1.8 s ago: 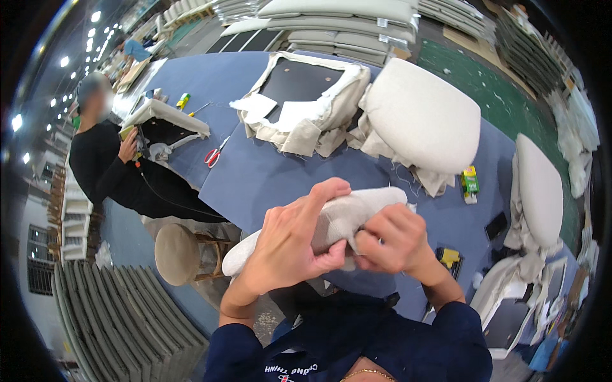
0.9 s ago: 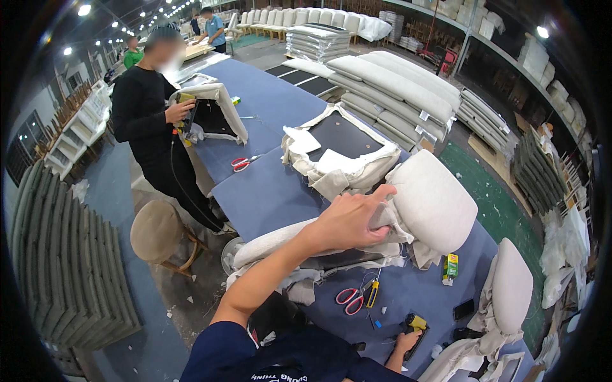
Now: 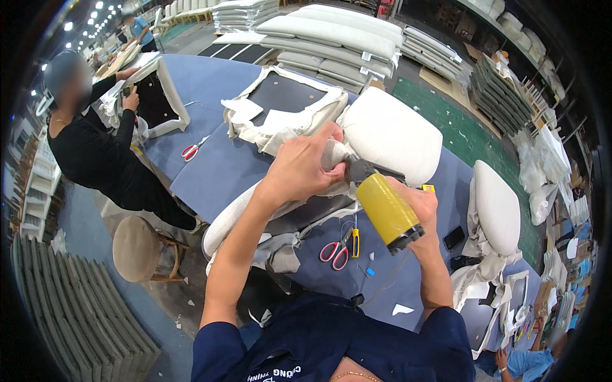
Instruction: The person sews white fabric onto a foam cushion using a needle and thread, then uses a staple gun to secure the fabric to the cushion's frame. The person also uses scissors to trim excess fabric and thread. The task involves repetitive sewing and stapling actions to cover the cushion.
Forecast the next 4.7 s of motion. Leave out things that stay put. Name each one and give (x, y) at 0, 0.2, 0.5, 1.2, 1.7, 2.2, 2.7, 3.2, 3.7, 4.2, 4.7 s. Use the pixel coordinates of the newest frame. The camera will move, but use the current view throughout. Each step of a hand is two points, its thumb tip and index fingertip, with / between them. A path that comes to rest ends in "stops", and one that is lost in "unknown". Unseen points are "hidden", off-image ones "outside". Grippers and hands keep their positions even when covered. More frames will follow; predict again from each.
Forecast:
beige fabric-covered seat cushion: (287, 208) (285, 210) (286, 211) (306, 199) (301, 199) (302, 222) (288, 210) (286, 188) (287, 183) (279, 179) (282, 194)
yellow and black staple gun: (387, 202) (381, 200) (382, 201) (387, 198) (395, 266) (389, 269) stops
tuft of white fiber stuffing: hidden hidden hidden hidden hidden hidden hidden hidden hidden (272, 246) (409, 119)
left hand: (335, 167)/(335, 142) (335, 169)/(334, 143) (333, 171)/(334, 145) (328, 174)/(326, 137) (267, 228)/(249, 200) (258, 256)/(235, 234) (281, 241)/(249, 210) (264, 191)/(237, 172) (262, 196)/(237, 171) (254, 217)/(225, 190) (259, 231)/(234, 204)
right hand: (379, 209)/(381, 188) (378, 208)/(377, 183) (381, 203)/(378, 178) (372, 213)/(377, 186) (388, 265)/(399, 257) (381, 180)/(376, 169) (347, 148)/(326, 147) outside (308, 209)/(309, 200) (271, 253)/(270, 239) (404, 135)/(405, 143)

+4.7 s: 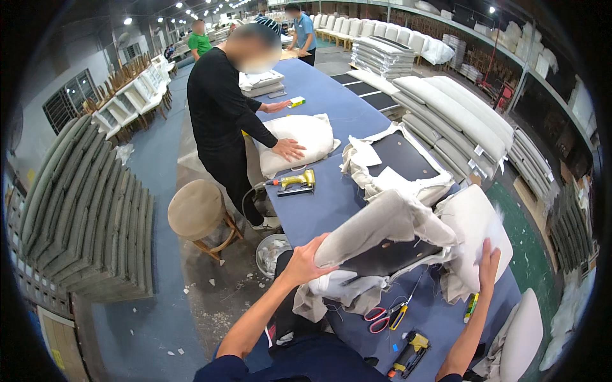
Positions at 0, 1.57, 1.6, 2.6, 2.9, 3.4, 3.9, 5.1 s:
beige fabric-covered seat cushion: (375, 248) (370, 255) (370, 255) (385, 262) (380, 260) (393, 259) (381, 258) (392, 258)
tuft of white fiber stuffing: (494, 229) (404, 175) (407, 175) (432, 167) (396, 221) (385, 229) hidden hidden
left hand: (338, 268)/(331, 234) (385, 176)/(383, 200) (386, 178)/(388, 198) (396, 226)/(390, 223) (389, 214)/(384, 213) (389, 226)/(386, 221) (382, 205)/(379, 199) (402, 229)/(396, 226)
right hand: (485, 242)/(482, 249) (423, 167)/(421, 174) (418, 168)/(419, 173) (434, 167)/(432, 159) (394, 230)/(405, 227) (370, 264)/(391, 242) (381, 338)/(388, 337) (411, 266)/(412, 275)

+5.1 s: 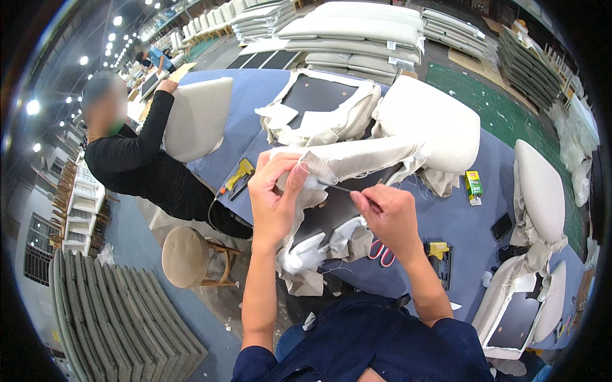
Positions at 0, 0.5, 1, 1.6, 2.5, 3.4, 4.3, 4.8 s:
beige fabric-covered seat cushion: (335, 196) (334, 192) (351, 214) (357, 236) (356, 237) (367, 241) (381, 226) (368, 232)
tuft of white fiber stuffing: hidden hidden (318, 182) (331, 217) (351, 216) (309, 229) (367, 203) (375, 222)
thin dark metal tucking tool: (338, 188) (349, 198) hidden hidden hidden hidden hidden hidden
left hand: (306, 167)/(306, 167) (315, 187)/(313, 184) (350, 238)/(337, 186) (368, 277)/(352, 217) (381, 266)/(370, 217) (349, 276)/(330, 229) (391, 256)/(381, 234) (395, 274)/(385, 251)
right hand: (355, 194)/(365, 201) (349, 201)/(359, 206) (372, 235)/(384, 232) (398, 268)/(412, 255) (409, 254)/(422, 247) (408, 237)/(416, 231) (406, 253)/(419, 250) (415, 275)/(427, 263)

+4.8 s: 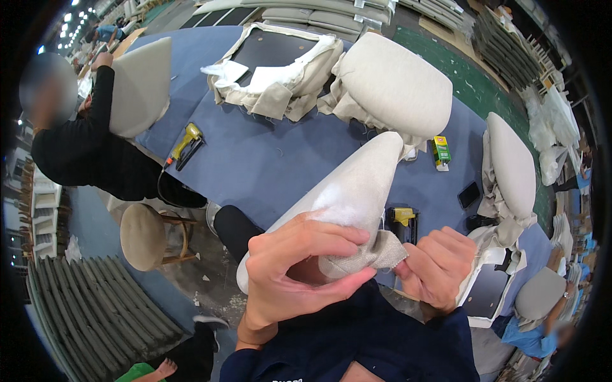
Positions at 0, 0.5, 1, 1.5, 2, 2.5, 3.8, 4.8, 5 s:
beige fabric-covered seat cushion: (330, 210) (328, 214) (324, 220) (300, 224) (316, 223) (310, 191) (310, 191) (310, 191) (284, 200)
tuft of white fiber stuffing: (339, 205) (343, 203) (343, 212) (349, 202) (356, 190) (309, 78) (332, 60) (277, 115) (284, 150)
thin dark metal tucking tool: hidden hidden hidden hidden (319, 43) (328, 49) (347, 37) (334, 16) (337, 22)
left hand: (367, 270)/(354, 247) (375, 279)/(361, 233) (381, 281)/(368, 247) (376, 224)/(356, 193) (390, 205)/(378, 187) (294, 98)/(295, 42) (330, 58)/(321, 92) (317, 138)/(280, 125) (329, 176)/(289, 166)
right hand: (389, 263)/(404, 252) (407, 262)/(418, 258) (408, 261)/(416, 254) (433, 198)/(436, 206) (323, 56)/(348, 87) (317, 68)/(309, 69) (334, 33)/(351, 55) (312, 24)/(304, 31) (322, 27)/(317, 40)

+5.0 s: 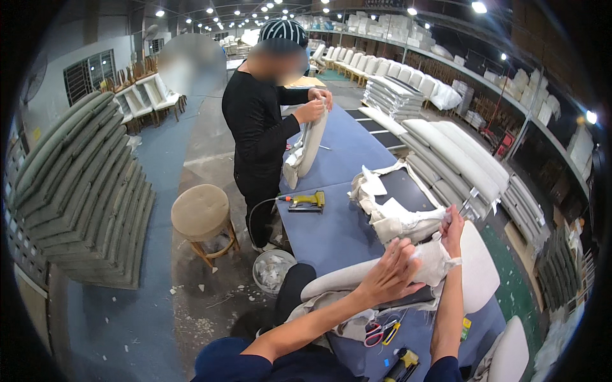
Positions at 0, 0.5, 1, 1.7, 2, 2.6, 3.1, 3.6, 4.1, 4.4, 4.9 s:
beige fabric-covered seat cushion: (368, 286) (373, 287) (371, 280) (384, 272) (386, 271) (386, 270) (383, 273) (374, 276) (373, 276) (375, 275) (397, 293)
tuft of white fiber stuffing: (414, 254) (391, 276) hidden hidden hidden hidden hidden hidden hidden hidden (445, 244)
thin dark metal tucking tool: (463, 206) (459, 208) (495, 198) (418, 241) (419, 248) (412, 259) (413, 260) (414, 252) (417, 266) (420, 269) hidden
left hand: (421, 282)/(415, 262) (407, 290)/(410, 285) (417, 252)/(405, 253) (408, 230)/(401, 240) (408, 231)/(393, 241) (409, 234)/(391, 244) (414, 239)/(401, 246) (412, 238)/(400, 246) (417, 252)/(406, 256) (417, 262)/(409, 262) (439, 282)/(460, 255)
right hand: (454, 204)/(447, 210) (444, 214)/(442, 206) (474, 184)/(469, 182) (408, 240)/(410, 242) (415, 264)/(413, 264) (413, 272)/(406, 276) (413, 266)/(405, 274) (411, 248)/(402, 253) (414, 268)/(406, 271) (413, 266)/(409, 267) (419, 306)/(421, 302)

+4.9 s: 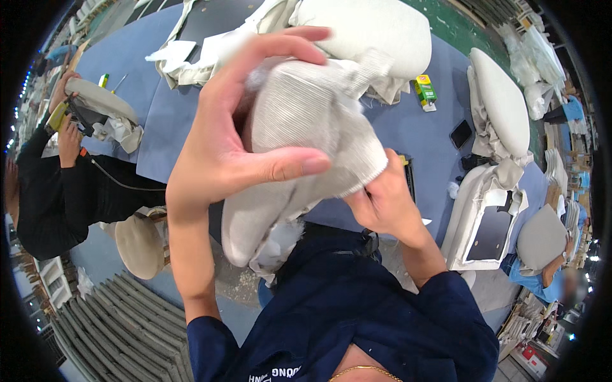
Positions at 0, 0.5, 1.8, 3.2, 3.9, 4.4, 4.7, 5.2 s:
beige fabric-covered seat cushion: (296, 158) (338, 177) (357, 182) (253, 233) (274, 217) (282, 212) (302, 204) (303, 208)
tuft of white fiber stuffing: (255, 78) (333, 127) (358, 185) (214, 161) (258, 168) (248, 190) (269, 193) (285, 190)
left hand: (322, 172)/(324, 55) (370, 204)/(403, 125) (396, 227)/(418, 195) (278, 179)/(258, 168) (314, 212)/(316, 181) (313, 229)/(316, 203) (324, 234)/(338, 205) (343, 231)/(352, 204)
right hand: (335, 190)/(332, 180) (369, 222)/(365, 198) (384, 238)/(384, 224) (318, 200)/(317, 186) (359, 200)/(361, 195) (356, 224)/(346, 213) (362, 231)/(352, 219) (354, 243)/(348, 230)

